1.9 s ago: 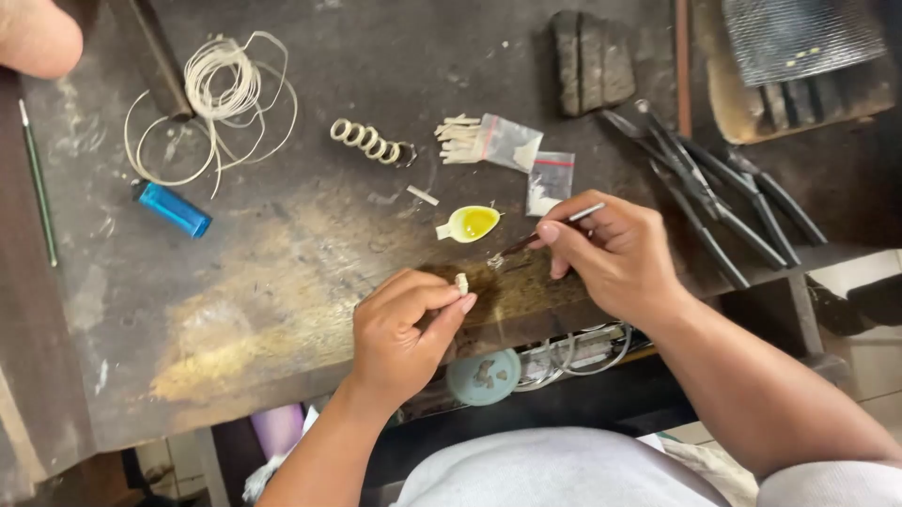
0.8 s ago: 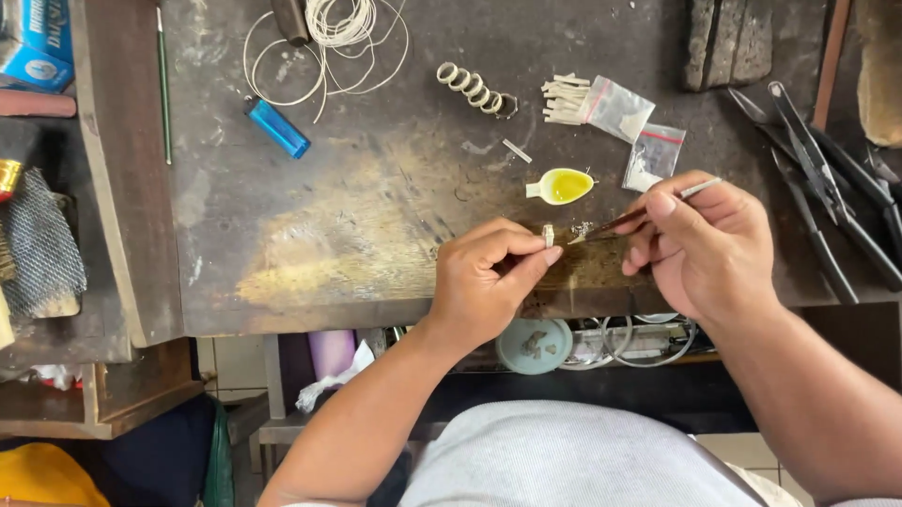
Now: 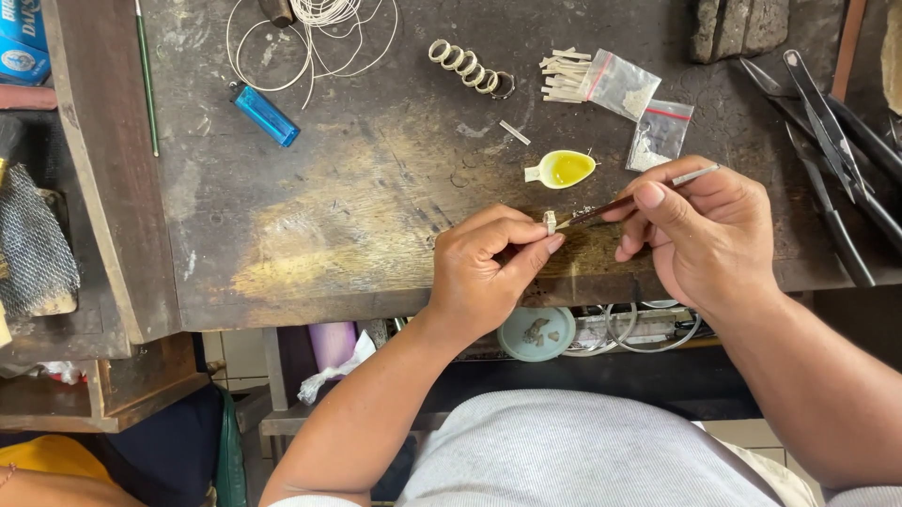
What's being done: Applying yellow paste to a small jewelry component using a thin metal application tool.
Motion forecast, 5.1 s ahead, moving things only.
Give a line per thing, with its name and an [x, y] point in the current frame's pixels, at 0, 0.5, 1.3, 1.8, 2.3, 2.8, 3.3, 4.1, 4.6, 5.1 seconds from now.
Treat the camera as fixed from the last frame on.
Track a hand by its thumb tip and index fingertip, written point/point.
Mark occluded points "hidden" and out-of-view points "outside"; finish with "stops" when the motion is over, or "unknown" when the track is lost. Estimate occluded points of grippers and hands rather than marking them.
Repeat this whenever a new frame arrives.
small silver ring: [550, 223] [554, 223] [551, 224] [552, 224] [551, 224] [548, 223] [543, 228] [536, 219] [538, 212] [534, 207]
thin brown and silver applicator brush: [637, 197] [631, 198] [639, 196] [640, 197] [640, 196] [655, 185] [654, 180] [654, 154] [641, 148] [648, 150]
left hand: [558, 240]/[549, 235] [559, 235]/[556, 233] [559, 239]/[552, 237] [559, 239]/[551, 237] [559, 239]/[551, 237] [556, 239]/[549, 237] [538, 239]/[538, 226] [535, 229]/[533, 217] [532, 222]/[532, 216] [536, 220]/[533, 219]
right hand: [643, 191]/[632, 198] [640, 189]/[633, 192] [644, 190]/[634, 197] [645, 190]/[634, 197] [648, 188]/[639, 197] [666, 172]/[655, 183] [660, 166]/[659, 176] [656, 143]/[653, 152] [638, 135]/[637, 143] [643, 139]/[645, 145]

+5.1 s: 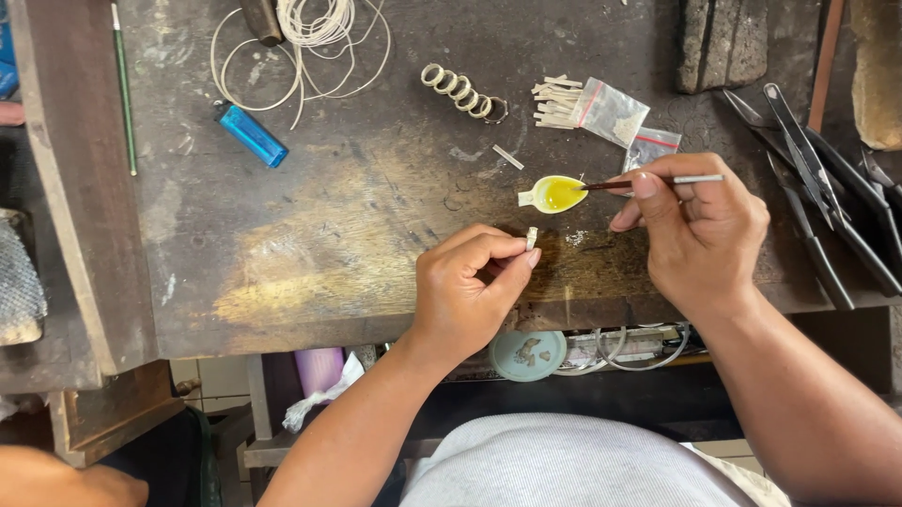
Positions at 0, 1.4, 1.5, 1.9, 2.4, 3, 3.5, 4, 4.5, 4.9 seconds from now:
small silver ring: [531, 238] [518, 234] [519, 232] [542, 252] [540, 258] [541, 274] stops
thin brown and silver applicator brush: [644, 183] [608, 225] [613, 223] [650, 186] [646, 186] [633, 238] [623, 241] [627, 239] [628, 239] [620, 244]
left hand: [533, 251]/[530, 250] [529, 248]/[520, 256] [529, 248]/[521, 252] [531, 255]/[535, 247] [529, 257]/[533, 250] [534, 267]/[547, 261] stops
right hand: [639, 173]/[641, 178] [618, 225]/[605, 218] [625, 224]/[611, 217] [645, 177]/[644, 181] [641, 178]/[640, 181] [637, 223]/[632, 236] [625, 230]/[619, 237] [630, 226]/[624, 236] [634, 227]/[628, 237] [625, 233]/[618, 243]

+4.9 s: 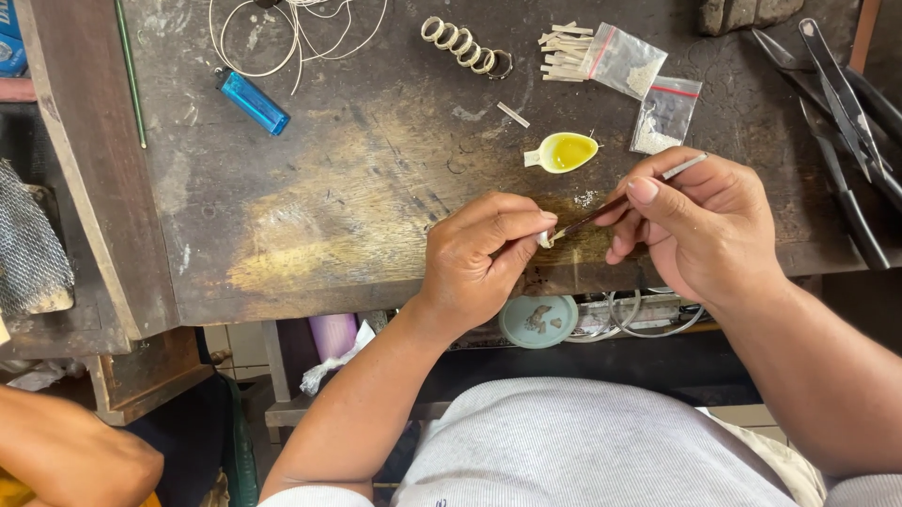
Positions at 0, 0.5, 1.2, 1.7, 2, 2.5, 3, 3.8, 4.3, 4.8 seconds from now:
small silver ring: [544, 238] [546, 235] [552, 229] [550, 225] stops
thin brown and silver applicator brush: [627, 199] [643, 189] [660, 172] [666, 172] [660, 181] [644, 188] stops
right hand: [632, 186]/[626, 198] [648, 180]/[643, 187] [653, 155]/[652, 170] [657, 155]/[656, 166] [662, 168]/[660, 179] [644, 185]/[636, 188] stops

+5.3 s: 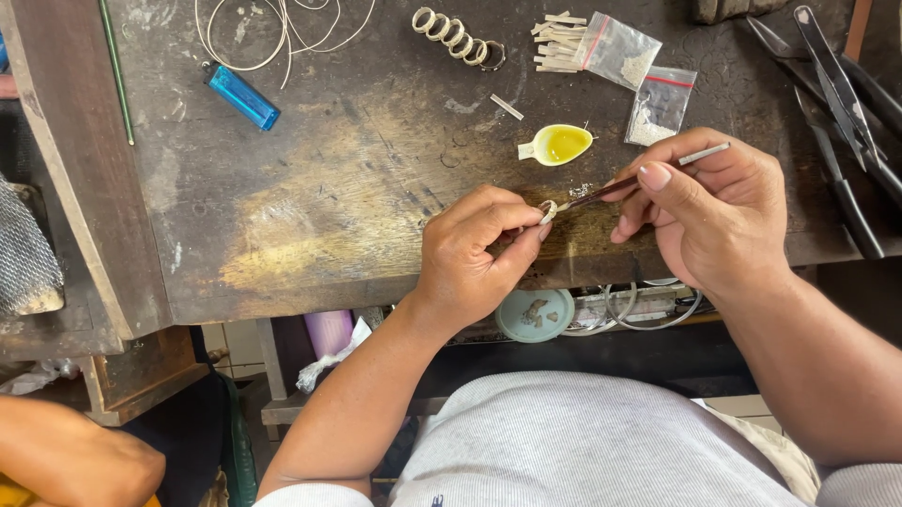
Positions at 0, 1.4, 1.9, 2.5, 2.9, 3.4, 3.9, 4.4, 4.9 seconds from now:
small silver ring: [547, 211] [457, 165] [455, 163] [456, 159] [458, 160] [462, 164] [474, 170] stops
left hand: [543, 221]/[540, 221] [455, 187]/[457, 176] [454, 185]/[456, 181] [458, 184]/[456, 174] [458, 184]/[456, 174] [465, 186]/[457, 179] [475, 190]/[472, 180] stops
right hand: [643, 172]/[637, 177] [649, 145]/[649, 160] [647, 147]/[649, 160] [646, 149]/[647, 159] [645, 150]/[649, 158] [644, 152]/[643, 159] stops

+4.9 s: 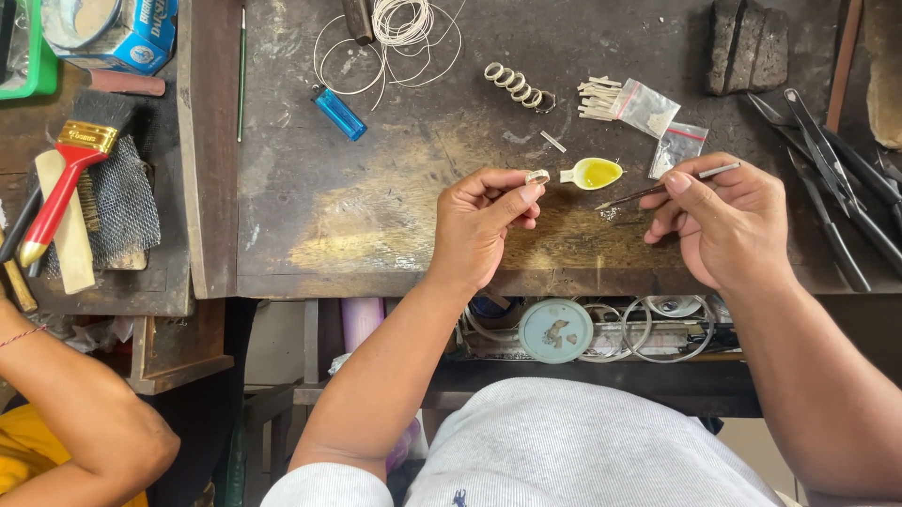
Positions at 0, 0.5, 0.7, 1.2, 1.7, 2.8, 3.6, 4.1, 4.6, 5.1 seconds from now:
small silver ring: [537, 177] [578, 214] [583, 219] [575, 218] [575, 215] [574, 212] [573, 213] [573, 214] [570, 209] [568, 206]
thin brown and silver applicator brush: [667, 187] [697, 158] [688, 151] [672, 152] [683, 150] [653, 195] [683, 171] [669, 165] [680, 172] [652, 197]
left hand: [534, 193]/[531, 183] [570, 222]/[572, 215] [575, 224]/[578, 223] [572, 219]/[567, 229] [568, 214]/[562, 227] [569, 214]/[562, 228] [570, 214]/[561, 228] [567, 214]/[561, 227] stops
right hand: [666, 177]/[668, 183] [692, 149]/[689, 157] [681, 137]/[680, 145] [666, 140]/[666, 149] [680, 135]/[677, 146] [655, 189]/[653, 197] [676, 164]/[675, 165] [664, 159]/[660, 161] [673, 166]/[674, 165] [654, 194]/[643, 191]

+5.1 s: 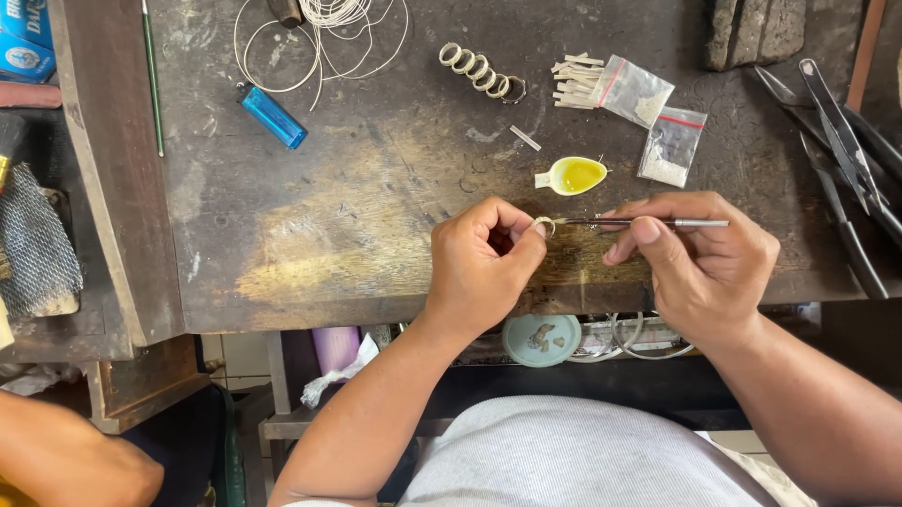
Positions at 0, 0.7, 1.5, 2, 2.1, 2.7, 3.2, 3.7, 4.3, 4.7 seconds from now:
thin brown and silver applicator brush: [640, 223] [639, 223] [640, 222] [664, 175] [663, 174] [666, 174] [646, 215] [636, 218] [679, 199] [663, 201]
left hand: [539, 229]/[532, 246] [540, 230]/[531, 248] [539, 231]/[528, 247] [540, 232]/[531, 246] [538, 233]/[530, 247] [538, 229]/[531, 246] [538, 225]/[531, 242] [535, 226]/[528, 243] [537, 230]/[540, 235] [541, 236]/[546, 230]
right hand: [642, 222]/[630, 212] [638, 221]/[628, 214] [639, 218]/[633, 213] [659, 170]/[659, 166] [656, 167]/[658, 166] [659, 168]/[659, 167] [649, 213]/[641, 209] [634, 217]/[627, 210] [679, 191]/[674, 190] [655, 194]/[655, 197]

